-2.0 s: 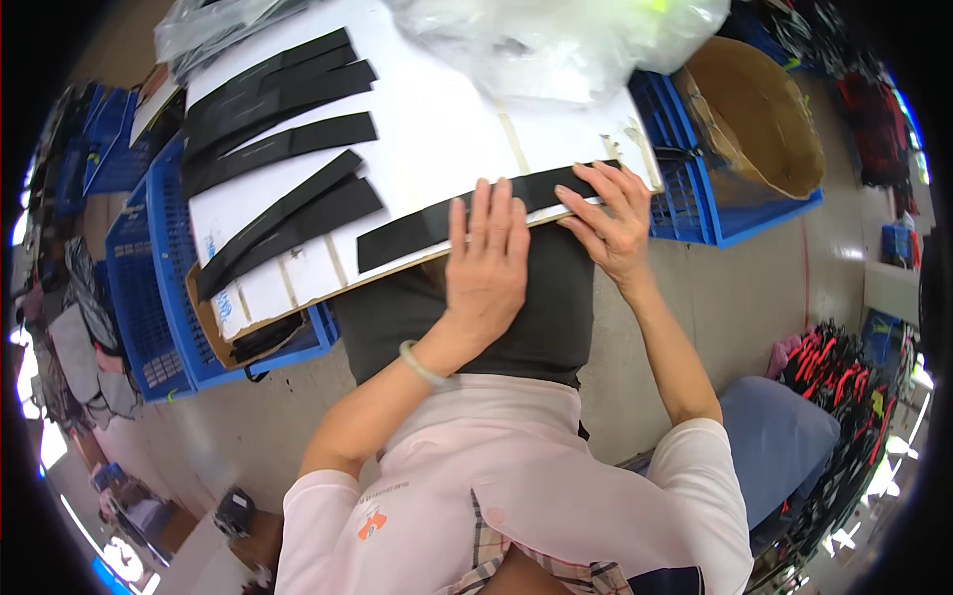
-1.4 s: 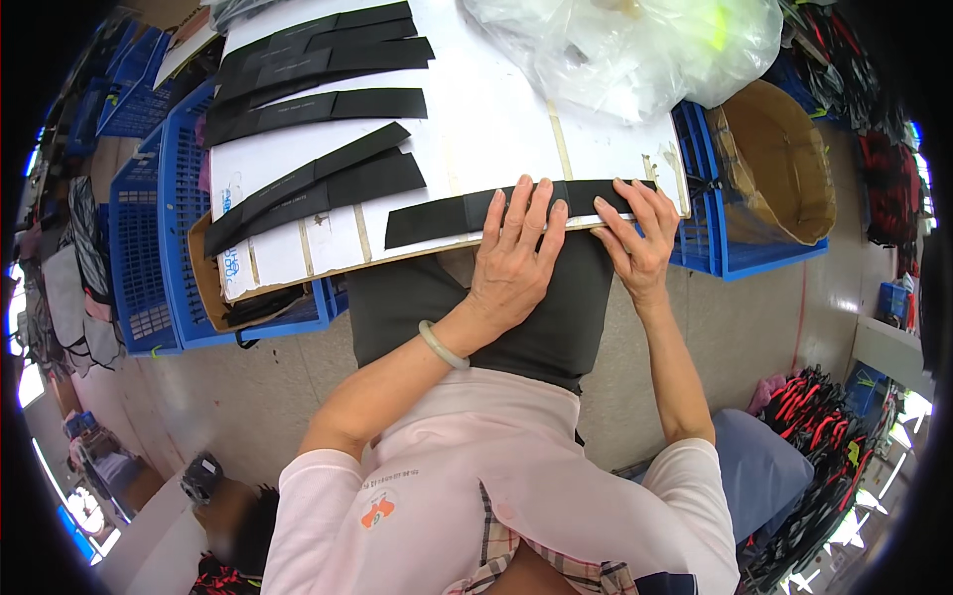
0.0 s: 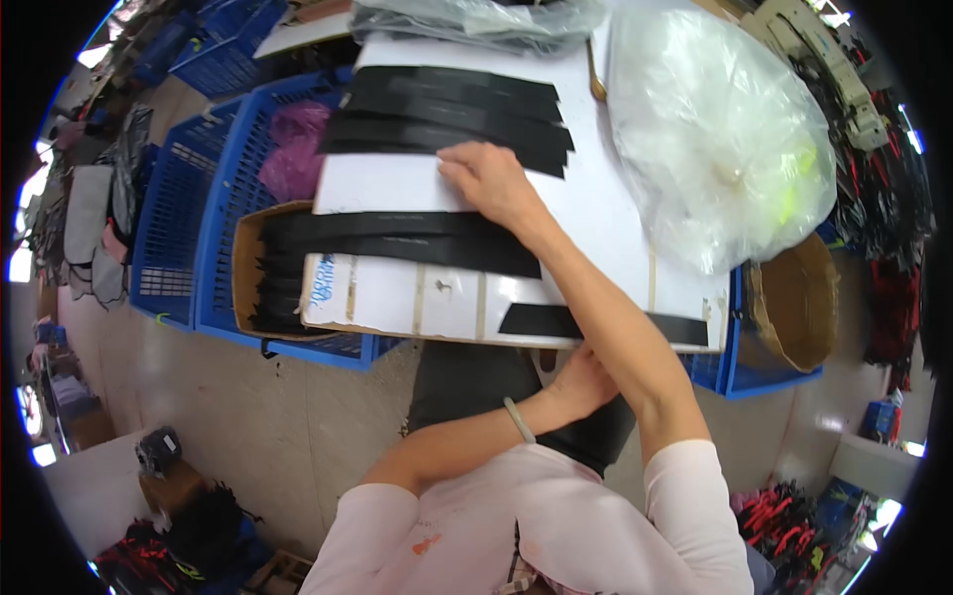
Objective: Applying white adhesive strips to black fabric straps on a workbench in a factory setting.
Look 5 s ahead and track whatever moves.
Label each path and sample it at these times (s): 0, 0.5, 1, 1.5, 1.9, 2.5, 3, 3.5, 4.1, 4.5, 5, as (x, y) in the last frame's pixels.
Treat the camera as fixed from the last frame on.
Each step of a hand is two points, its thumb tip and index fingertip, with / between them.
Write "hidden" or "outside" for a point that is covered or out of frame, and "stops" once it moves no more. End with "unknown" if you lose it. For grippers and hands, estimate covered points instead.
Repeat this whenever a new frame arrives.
black fabric strap: (605, 324) (600, 321) (590, 316) (586, 319) (572, 317) (405, 227) (380, 218) stops
black fabric strap: (442, 143) (448, 144) (448, 144) (448, 144) (448, 144) (408, 140) (418, 175) (543, 241) (555, 251) (537, 258) (529, 266)
left hand: (624, 371)/(639, 337) (620, 365)/(637, 330) (625, 357)/(641, 327) (615, 359)/(632, 328) (606, 356)/(623, 331) (413, 247)/(409, 225) (416, 176)/(426, 149) (545, 193)/(575, 208) (579, 217)/(588, 240) (555, 210)/(557, 256) (571, 240)/(564, 266)
right hand: (446, 168)/(446, 162) (535, 317)/(540, 301) (510, 309)/(523, 304) (494, 309)/(512, 303) (651, 301)/(650, 298) (493, 146)/(494, 125) (497, 190)/(500, 190) (576, 300)/(576, 301) (581, 316)/(603, 293) (679, 195)/(688, 197) (709, 225)/(717, 231)

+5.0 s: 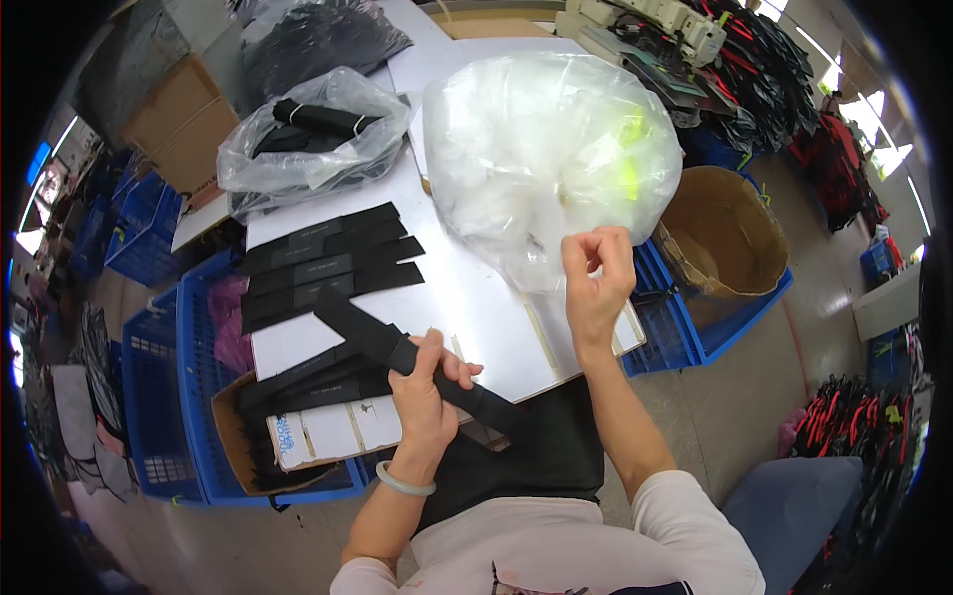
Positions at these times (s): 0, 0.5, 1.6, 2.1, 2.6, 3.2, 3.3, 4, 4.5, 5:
black fabric strap: (420, 364) (425, 373) (400, 372) (399, 364) (388, 365) (399, 380) (428, 392) (460, 387) (399, 361) (512, 376)
small white strip: hidden (447, 353) (480, 393) (453, 393) hidden hidden hidden (475, 400) hidden hidden
left hand: (438, 332)/(444, 354) (464, 354)/(467, 337) (353, 324)/(389, 353) (349, 319)/(385, 345) (337, 322)/(374, 345) (428, 369)/(429, 386) (469, 391)/(451, 396) (495, 398)/(481, 406) (351, 344)/(434, 322) (527, 439)/(524, 388)
right hand: (561, 253)/(570, 254) (493, 371)/(494, 361) (484, 409)/(504, 393) (463, 404)/(470, 392) (451, 416)/(439, 393) (471, 433)/(471, 412) (479, 432)/(484, 416) (486, 428)/(500, 424) (496, 413)/(495, 392) (554, 377)/(548, 365)

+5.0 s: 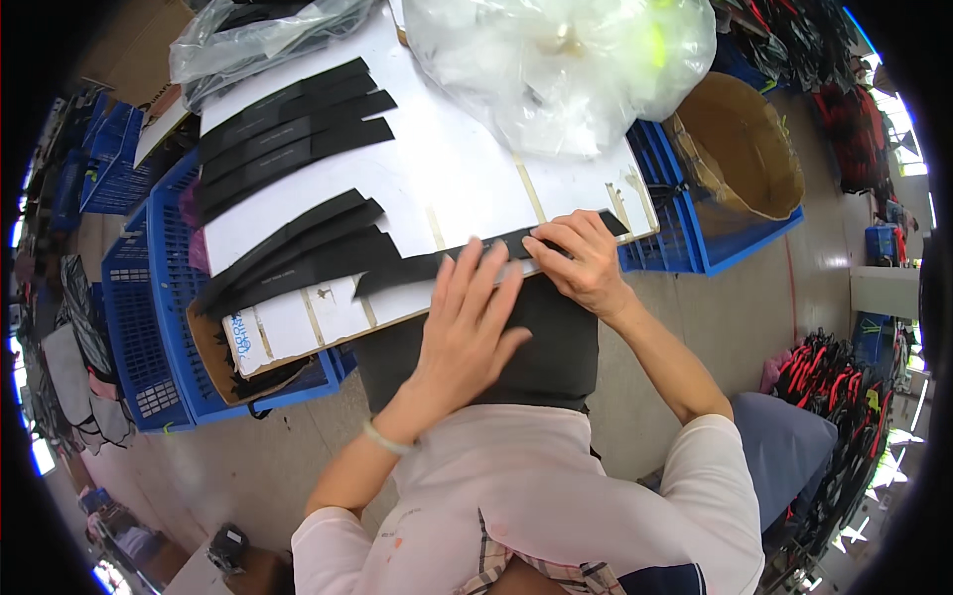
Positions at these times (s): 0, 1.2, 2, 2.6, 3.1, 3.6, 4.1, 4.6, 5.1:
black fabric strap: (491, 253) (496, 249) (490, 254) (497, 257) (489, 255) (497, 252) (504, 264) (286, 246) (279, 241)
black fabric strap: (290, 155) (290, 155) (290, 155) (290, 155) (290, 155) (290, 155) (290, 155) (290, 155) (275, 184)
small white strip: hidden hidden hidden hidden hidden hidden (466, 229) (346, 122) hidden
left hand: (508, 331)/(505, 268) (521, 297)/(534, 243) (520, 282)/(532, 243) (541, 279)/(547, 240) (544, 281)/(550, 242) (540, 288)/(548, 245) (538, 277)/(538, 250) (307, 257)/(295, 240) (247, 216)/(248, 185)
right hand: (542, 257)/(536, 242) (568, 260)/(564, 236) (568, 258)/(564, 235) (432, 275)/(441, 266) (422, 271)/(432, 261) (411, 274)/(425, 258) (461, 216)/(457, 213) (356, 145)/(352, 137) (327, 169)/(334, 168)

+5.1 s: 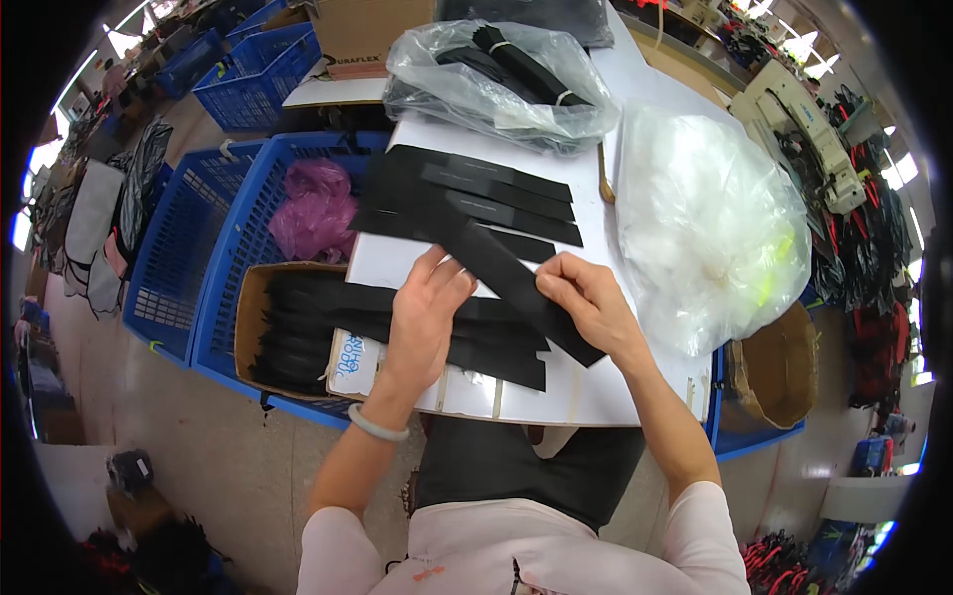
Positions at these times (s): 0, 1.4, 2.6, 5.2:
black fabric strap: (479, 253) (571, 327) (581, 360) (517, 345)
small white strip: hidden hidden (627, 362) (563, 387)
left hand: (466, 273)/(461, 239) (616, 309)/(606, 329) (640, 363)/(638, 355) (488, 284)/(520, 321)
right hand: (542, 279)/(543, 279) (597, 390)/(605, 378) (637, 385)/(652, 378) (559, 410)/(573, 389)

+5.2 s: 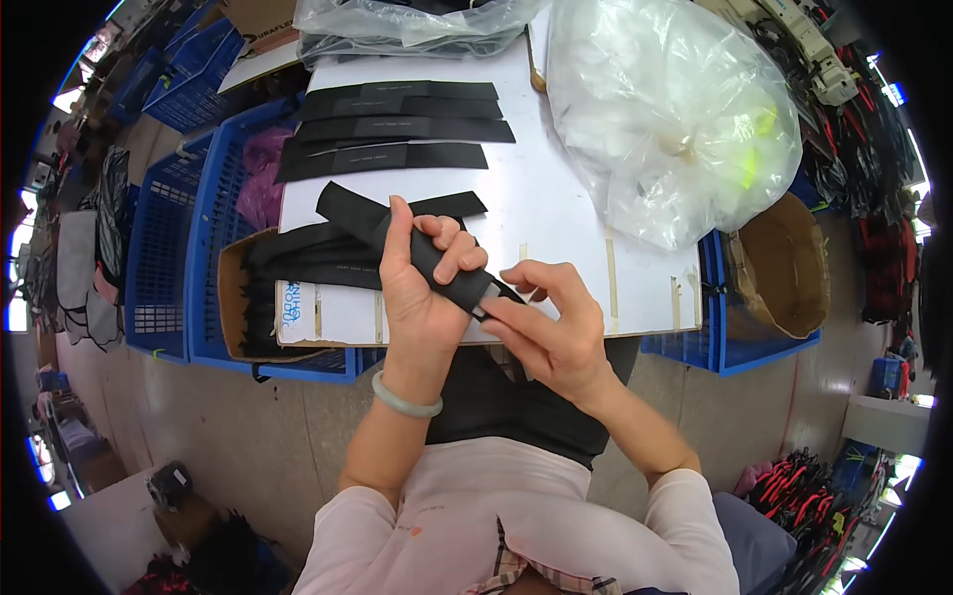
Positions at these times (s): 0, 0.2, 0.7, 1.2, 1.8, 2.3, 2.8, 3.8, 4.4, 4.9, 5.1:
black fabric strap: (435, 260) (434, 258) (450, 262) (471, 273) (559, 319) (570, 306) (564, 309) (561, 308) (554, 312) (559, 315) (569, 316)
left hand: (387, 200)/(424, 232) (388, 195)/(422, 226) (482, 242)/(508, 283) (508, 262)/(557, 264) (545, 381)/(570, 326) (556, 353)/(589, 314) (577, 345)/(604, 312) (571, 340)/(599, 311) (589, 347)/(599, 316) (576, 347)/(591, 315) (585, 343)/(601, 313)
right hand: (491, 327)/(497, 301) (479, 344)/(483, 294) (505, 346)/(516, 319) (558, 337)/(576, 307) (591, 334)/(595, 323) (621, 337)/(625, 317) (622, 335)/(625, 317) (620, 333)/(622, 317) (627, 339)/(634, 318) (492, 316)/(504, 305) (502, 315)/(513, 308)

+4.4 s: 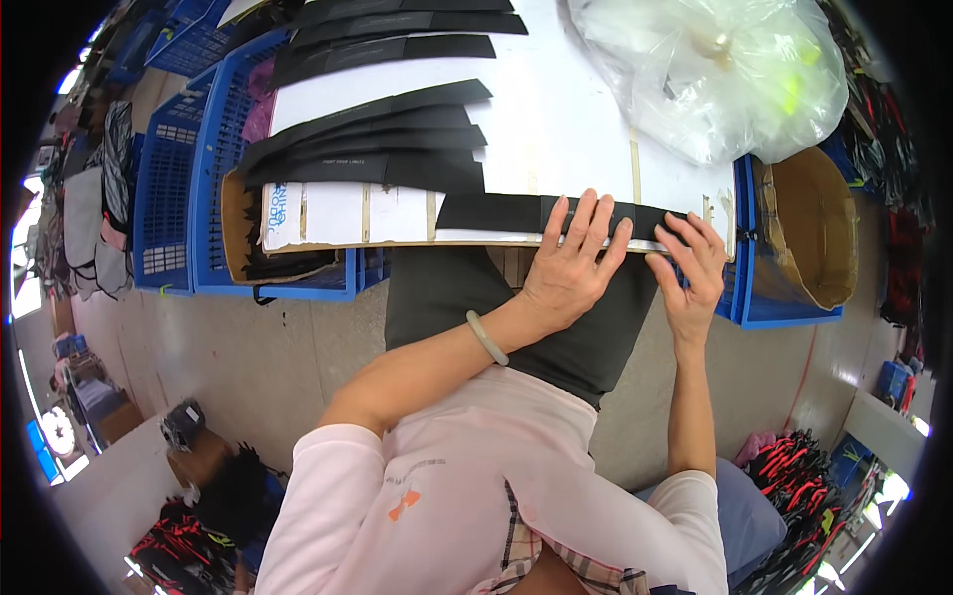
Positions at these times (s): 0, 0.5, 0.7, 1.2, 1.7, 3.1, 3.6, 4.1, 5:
black fabric strap: (569, 216) (574, 221) (584, 223) (540, 242) (351, 123) (354, 85) stops
black fabric strap: (380, 49) (380, 49) (380, 49) (380, 49) (364, 57) (494, 110) (503, 97) (499, 121) (503, 139)
left hand: (608, 262)/(621, 227) (594, 263)/(612, 227) (604, 260)/(623, 226) (598, 285)/(616, 261) (384, 141)/(371, 112) (493, 58)/(507, 62) (492, 45)/(526, 64) (531, 65)/(544, 108) (562, 125)/(563, 127)
right hand: (652, 259)/(661, 235) (498, 218)/(512, 206) (510, 218)/(522, 210) (618, 168)/(619, 164) (405, 61)/(407, 41) (557, 162)/(549, 169) (566, 155)/(574, 129) (542, 188)/(561, 167) (702, 133)/(709, 128)

